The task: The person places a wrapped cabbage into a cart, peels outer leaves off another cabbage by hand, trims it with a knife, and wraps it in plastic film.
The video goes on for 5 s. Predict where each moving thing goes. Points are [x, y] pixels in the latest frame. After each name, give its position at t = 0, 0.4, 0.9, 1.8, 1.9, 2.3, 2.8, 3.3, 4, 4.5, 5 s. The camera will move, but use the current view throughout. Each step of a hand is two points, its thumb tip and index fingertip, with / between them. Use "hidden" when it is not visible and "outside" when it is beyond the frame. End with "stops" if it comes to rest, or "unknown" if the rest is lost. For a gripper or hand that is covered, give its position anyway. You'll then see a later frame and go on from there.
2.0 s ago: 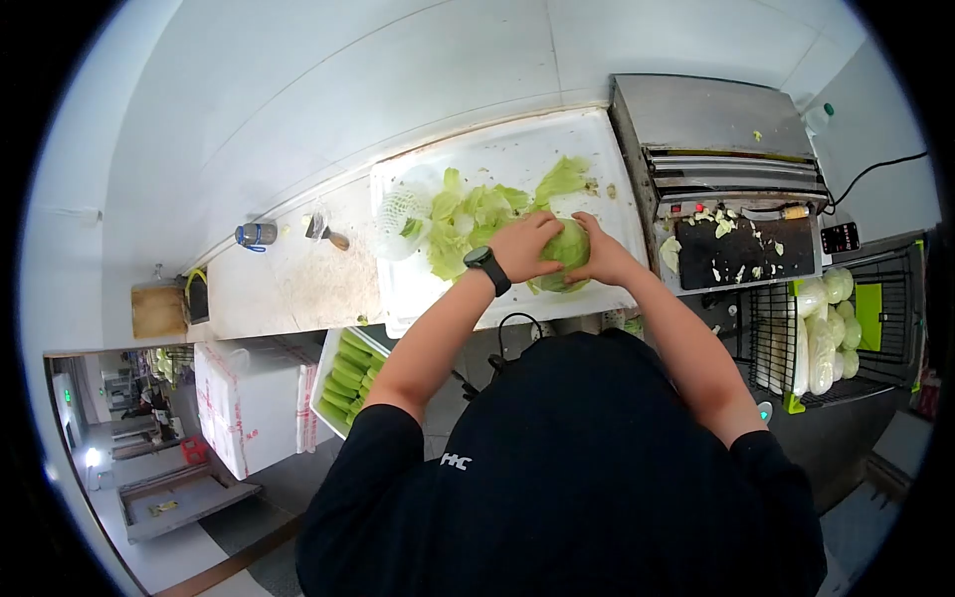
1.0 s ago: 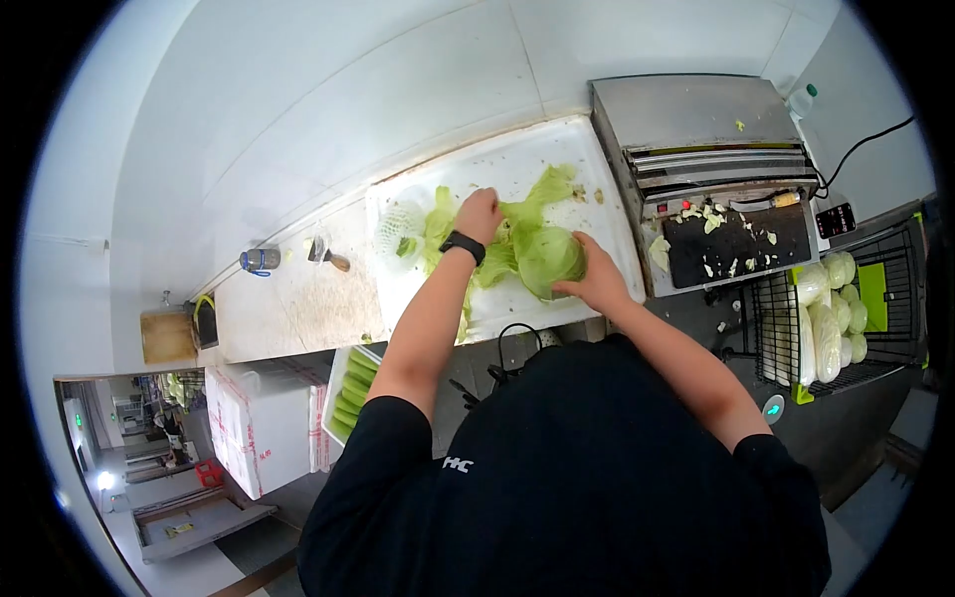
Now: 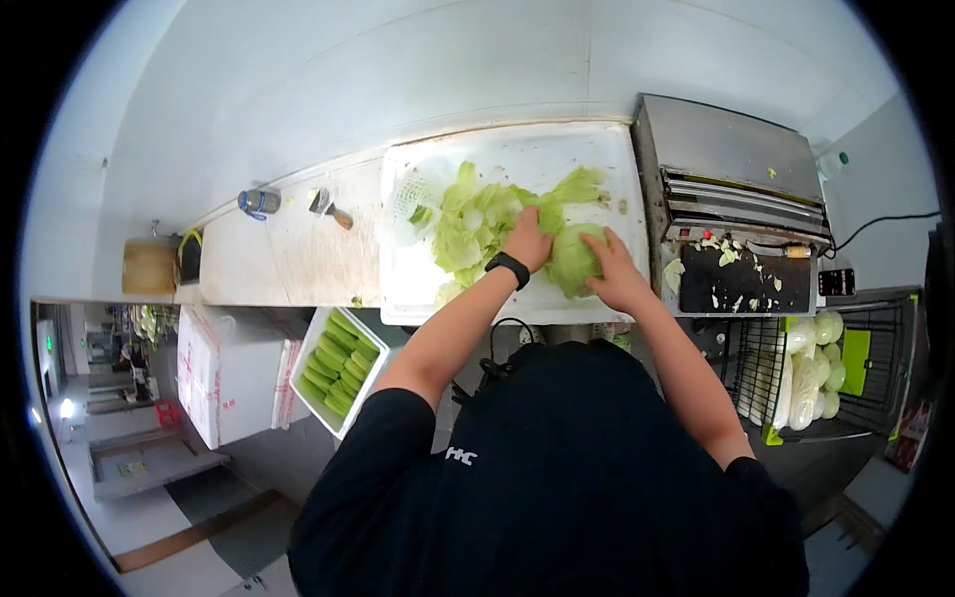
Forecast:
left hand: [549, 228]/[536, 202] [558, 247]/[561, 219] [550, 253]/[552, 229] [503, 244]/[497, 219] [529, 250]/[528, 219] [548, 257]/[552, 232] [537, 261]/[539, 253] [549, 257]/[544, 248] [515, 181]/[515, 177] [555, 271]/[554, 242] [537, 262]/[547, 241]
right hand: [579, 283]/[577, 233] [577, 263]/[584, 219] [573, 244]/[583, 208] [579, 233]/[611, 208] [562, 254]/[602, 211] [565, 278]/[597, 220] [572, 283]/[579, 216] [583, 289]/[579, 225] [589, 306]/[584, 238] stops

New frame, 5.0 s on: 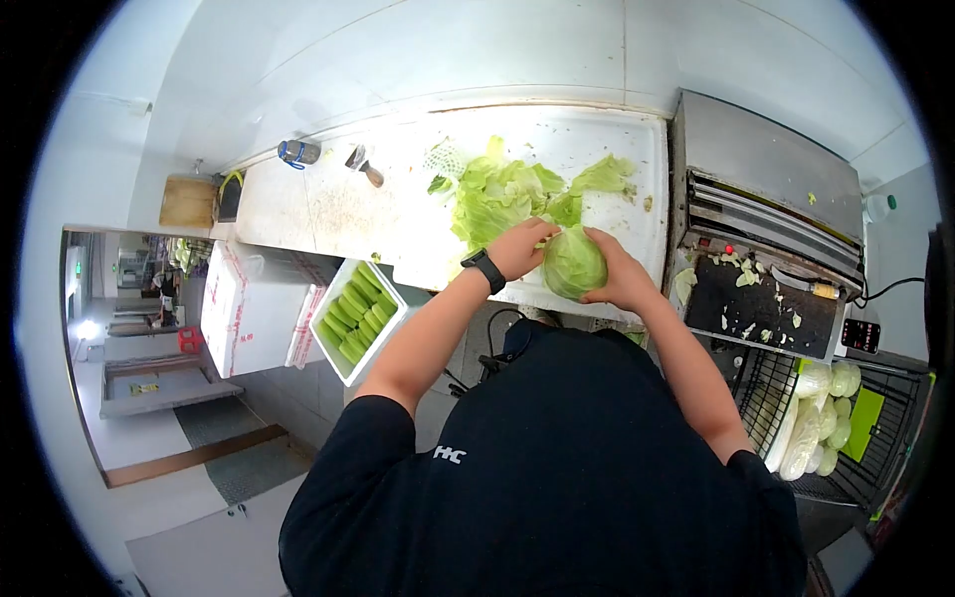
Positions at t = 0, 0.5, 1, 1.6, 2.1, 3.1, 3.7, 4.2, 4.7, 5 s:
green cabbage head: [573, 263] [579, 256] [579, 255] [577, 257] [588, 259] [599, 255] [595, 253] [576, 255] stops
left hand: [544, 245]/[557, 226] [546, 260]/[549, 229] [547, 256]/[552, 225] [547, 248]/[553, 227] [568, 247]/[572, 234] [570, 242]/[578, 226] [530, 237]/[532, 226] [572, 249]/[567, 214] [559, 252]/[574, 238] [547, 244]/[558, 240]

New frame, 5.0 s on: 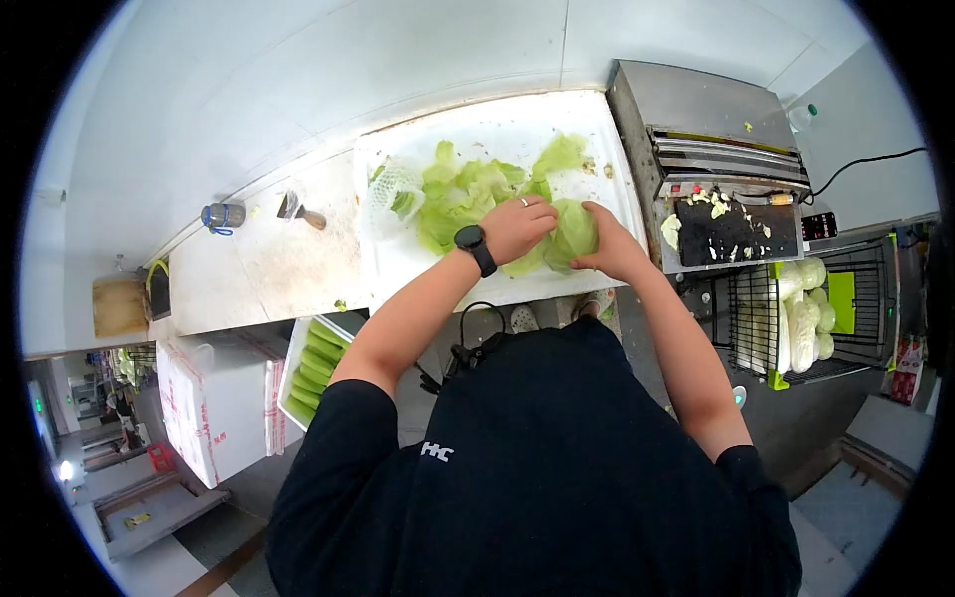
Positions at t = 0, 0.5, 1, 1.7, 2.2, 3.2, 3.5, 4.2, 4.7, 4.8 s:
green cabbage head: [567, 234] [564, 232] [562, 232] [576, 225] [579, 222] [585, 212] [587, 211] [568, 213] [560, 219] [559, 219]
left hand: [543, 229]/[554, 221] [540, 211]/[538, 207] [546, 212]/[537, 210] [530, 210]/[528, 202] [508, 207]/[512, 199] [546, 240]/[547, 220] [541, 231]/[539, 234] [517, 238]/[519, 226] [517, 233]/[514, 229] [513, 234]/[509, 226]
right hand: [574, 261]/[587, 199] [569, 256]/[580, 194] [570, 258]/[575, 198] [577, 247]/[588, 191] [584, 229]/[592, 189] [583, 218]/[604, 179] [588, 204]/[613, 175] [582, 183]/[595, 187] [568, 196]/[582, 202] [578, 191]/[579, 201]

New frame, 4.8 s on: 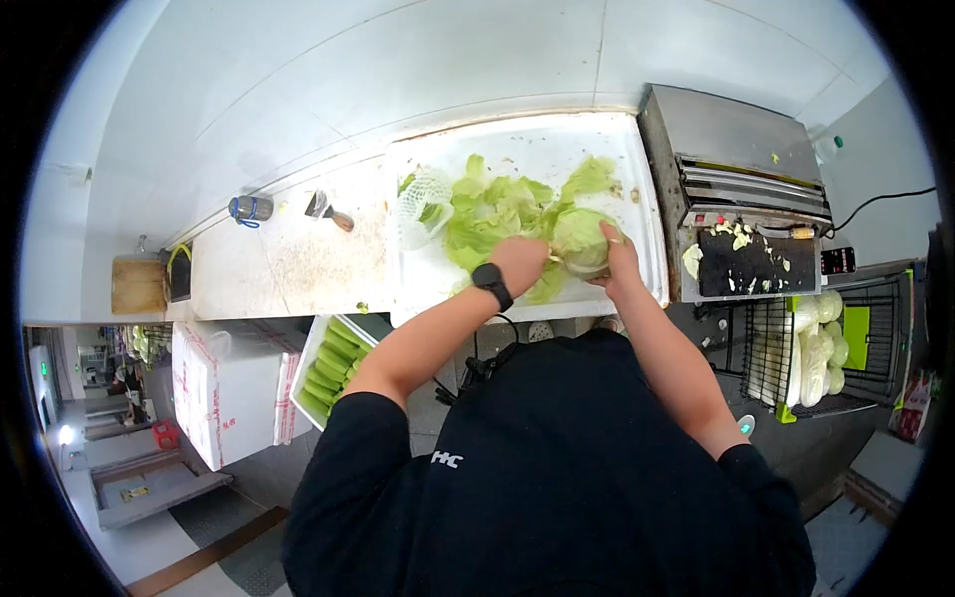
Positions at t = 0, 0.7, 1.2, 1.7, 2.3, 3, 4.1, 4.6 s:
left hand: [538, 253]/[534, 245] [587, 248]/[583, 217] [573, 232]/[583, 221] [531, 197]/[528, 192] [569, 256]/[571, 228] [518, 206]/[523, 199] [579, 235]/[575, 228] [551, 210]/[539, 206]
right hand: [604, 215]/[604, 224] [584, 261]/[613, 206] [586, 262]/[615, 211] [589, 271]/[612, 219] [591, 272]/[613, 218] [599, 289]/[606, 227] [585, 278]/[608, 218] [586, 280]/[610, 222]

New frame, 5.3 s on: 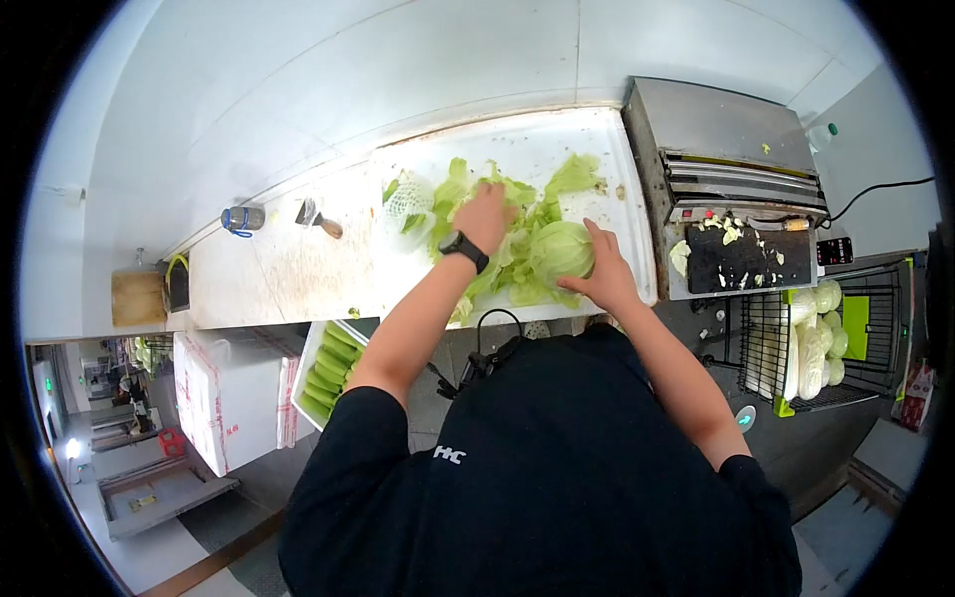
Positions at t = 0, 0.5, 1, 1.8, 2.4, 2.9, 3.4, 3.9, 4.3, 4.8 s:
green cabbage head: [561, 255] [569, 255] [576, 259] [572, 262] [579, 261] [576, 265] [580, 267] [583, 266] [586, 265] [591, 260]
left hand: [514, 210]/[503, 190] [541, 245]/[549, 225] [505, 212]/[507, 200] [584, 226]/[577, 220] [537, 207]/[535, 194] [569, 241]/[563, 205] [553, 245]/[561, 208] [556, 247]/[574, 219] [562, 247]/[566, 243] [518, 242]/[515, 228]
right hand: [562, 280]/[587, 215] [570, 280]/[595, 214] [573, 280]/[608, 211] [570, 282]/[605, 212] [583, 284]/[599, 226] [576, 281]/[584, 229] [582, 287]/[590, 234] [586, 288]/[594, 232] [592, 282]/[600, 227] [593, 248]/[616, 217]

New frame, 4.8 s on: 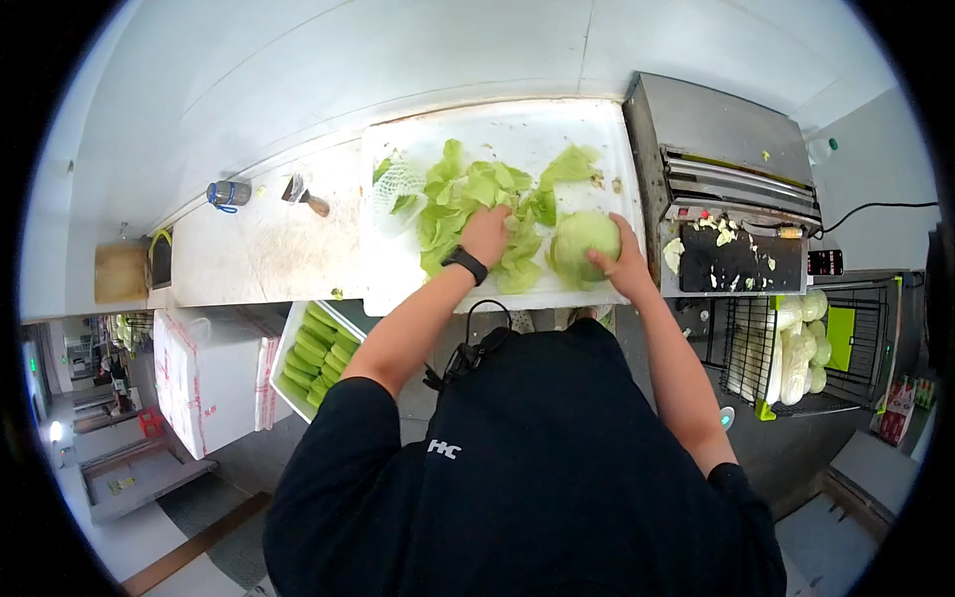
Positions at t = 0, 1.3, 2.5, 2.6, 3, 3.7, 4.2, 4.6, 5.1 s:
green cabbage head: [585, 248] [579, 219] [623, 200] [631, 203] [639, 199] [665, 180] [660, 165] [637, 172] [616, 199]
left hand: [511, 225]/[508, 211] [514, 226]/[534, 199] [575, 190]/[572, 150] [594, 200]/[587, 157] [604, 190]/[587, 156] [583, 132]/[579, 126] [623, 153]/[607, 115] [588, 151]/[605, 147] [611, 224]/[588, 180]
right hand: [588, 236]/[613, 206] [587, 193]/[616, 189] [628, 222]/[641, 162] [635, 231]/[647, 162] [637, 242]/[668, 160] [674, 217]/[685, 147] [715, 157]/[646, 149] [686, 191]/[648, 130] [627, 200]/[629, 173]

